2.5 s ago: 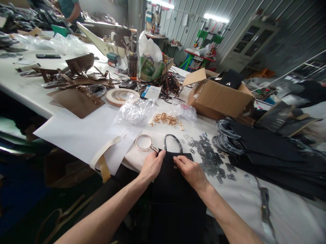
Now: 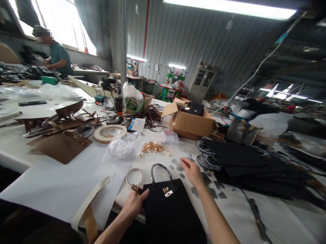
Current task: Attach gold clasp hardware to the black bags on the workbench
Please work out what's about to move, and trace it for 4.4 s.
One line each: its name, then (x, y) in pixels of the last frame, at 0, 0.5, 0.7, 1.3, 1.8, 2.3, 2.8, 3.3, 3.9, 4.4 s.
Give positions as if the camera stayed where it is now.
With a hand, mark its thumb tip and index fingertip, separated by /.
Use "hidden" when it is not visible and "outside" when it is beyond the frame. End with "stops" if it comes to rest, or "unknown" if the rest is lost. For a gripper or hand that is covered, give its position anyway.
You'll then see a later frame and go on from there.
black bag panel with handle: (171, 216) (169, 226) (168, 230) (169, 238) (166, 239) (168, 239) (168, 238) (167, 234) (163, 200) (160, 199)
small gold clasp: hidden (167, 151) (169, 156) (153, 198) (152, 197) (149, 194) (151, 196) (151, 195) (150, 194) (149, 193)
right hand: (182, 161)/(180, 159) (168, 152)/(168, 154) (168, 156)/(169, 157) (153, 195)/(151, 191) (151, 194)/(150, 190) (150, 199)/(150, 190) (150, 198)/(152, 194) (149, 197)/(150, 191) (162, 151)/(163, 152) (164, 156)/(162, 154)

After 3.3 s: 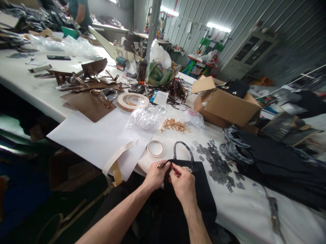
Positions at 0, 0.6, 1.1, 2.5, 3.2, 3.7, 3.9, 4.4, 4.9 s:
black bag panel with handle: (187, 202) (186, 174) (184, 173) (186, 205) (188, 205) (188, 207) (188, 207) (213, 211) (225, 239)
small gold clasp: hidden hidden (185, 131) (205, 172) (205, 168) (201, 167) (207, 172) (229, 192) hidden
left hand: (171, 162)/(170, 170) (172, 158)/(171, 163) (174, 158)/(171, 164) (200, 164)/(197, 161) (198, 163)/(191, 157) (200, 160)/(190, 158) (199, 160)/(190, 161) (226, 169)/(211, 176) (217, 168)/(217, 189)
right hand: (171, 168)/(170, 163) (189, 130)/(188, 131) (186, 135)/(184, 133) (206, 176)/(206, 173) (206, 171)/(205, 167) (203, 170)/(201, 166) (202, 168)/(199, 165) (287, 209)/(263, 191) (278, 192)/(237, 178)

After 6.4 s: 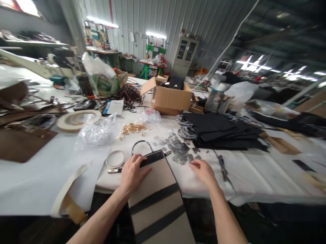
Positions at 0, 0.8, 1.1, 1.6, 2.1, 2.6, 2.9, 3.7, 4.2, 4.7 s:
black bag panel with handle: (157, 200) (153, 198) (152, 198) (151, 197) (150, 200) (154, 191) (155, 191) (155, 189) (155, 186) (152, 178)
dark metal backing plate: (191, 163) (142, 161) (143, 161) (142, 162) (141, 164) hidden hidden hidden hidden hidden
left hand: (149, 167)/(146, 160) (150, 169)/(142, 161) (149, 168)/(142, 161) (149, 168)/(142, 161) (143, 168)/(142, 162) (156, 164)/(158, 157) (162, 162)/(159, 159) (163, 161)/(160, 162) stops
right hand: (191, 165)/(193, 165) (144, 161)/(145, 164) (144, 162)/(145, 163) (143, 162)/(144, 162) (145, 166)/(141, 162) (186, 151)/(186, 148) (180, 146)/(179, 145) (163, 145)/(163, 144) (168, 133)/(166, 132) (170, 131)/(170, 132)

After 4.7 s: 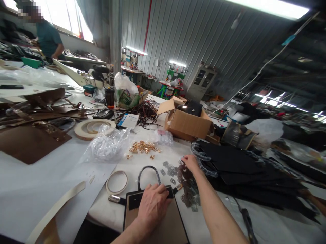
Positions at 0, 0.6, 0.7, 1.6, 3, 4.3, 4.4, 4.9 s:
black bag panel with handle: (155, 224) (154, 221) (154, 220) outside outside outside outside outside
narrow metal backing plate: hidden (181, 160) (183, 159) (189, 186) (169, 195) (165, 201) stops
narrow metal backing plate: hidden hidden hidden hidden hidden (184, 212) (183, 209) (133, 208)
left hand: (170, 200)/(169, 199) (171, 200)/(169, 197) (170, 201)/(169, 197) (172, 201)/(170, 197) (172, 205)/(166, 195) (135, 214)/(134, 202) (134, 214)/(133, 205) (133, 218)/(132, 204)
right hand: (182, 158)/(182, 160) (182, 159)/(182, 159) (181, 158)/(183, 159) (189, 186)/(188, 186) (169, 196)/(169, 196) (185, 216)/(187, 212) (182, 213)/(184, 207) (134, 209)/(136, 204)

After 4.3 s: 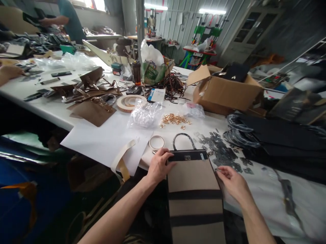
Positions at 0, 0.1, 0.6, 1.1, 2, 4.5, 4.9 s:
black bag panel with handle: (195, 197) (194, 196) (192, 194) (190, 192) (194, 192) (193, 189) (196, 189)
narrow metal backing plate: (216, 169) (217, 166) (175, 158) (171, 157) (173, 158) (174, 157) hidden
flat metal hand tool: (289, 198) (289, 198) (289, 198) (289, 198) (286, 190) (216, 153) (241, 161)
left hand: (176, 163)/(174, 155) (175, 162)/(174, 156) (175, 164)/(172, 156) (175, 164)/(172, 156) (206, 172)/(208, 162) (203, 170)/(200, 161) (192, 163)/(192, 153)
right hand: (218, 171)/(219, 170) (217, 168)/(217, 166) (176, 158)/(176, 157) (172, 158)/(172, 156) (281, 186)/(291, 192) (210, 141)/(211, 153) (241, 146)/(241, 158)

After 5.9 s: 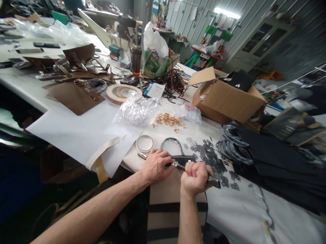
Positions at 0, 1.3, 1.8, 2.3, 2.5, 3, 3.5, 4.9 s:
flat metal hand tool: (199, 176) (188, 159) (198, 167) (198, 171) (193, 175) (190, 168) hidden (177, 178)
left hand: (176, 167)/(175, 164) (175, 167)/(175, 165) (175, 168)/(175, 165) (175, 174)/(175, 163) (174, 174)/(175, 164) (175, 174)/(174, 163) (175, 174)/(174, 162) (157, 172)/(158, 162)
right hand: (202, 163)/(199, 177) (185, 145)/(189, 158) (199, 151)/(200, 167) (201, 157)/(200, 173) (196, 160)/(195, 176) (191, 150)/(191, 165) unknown

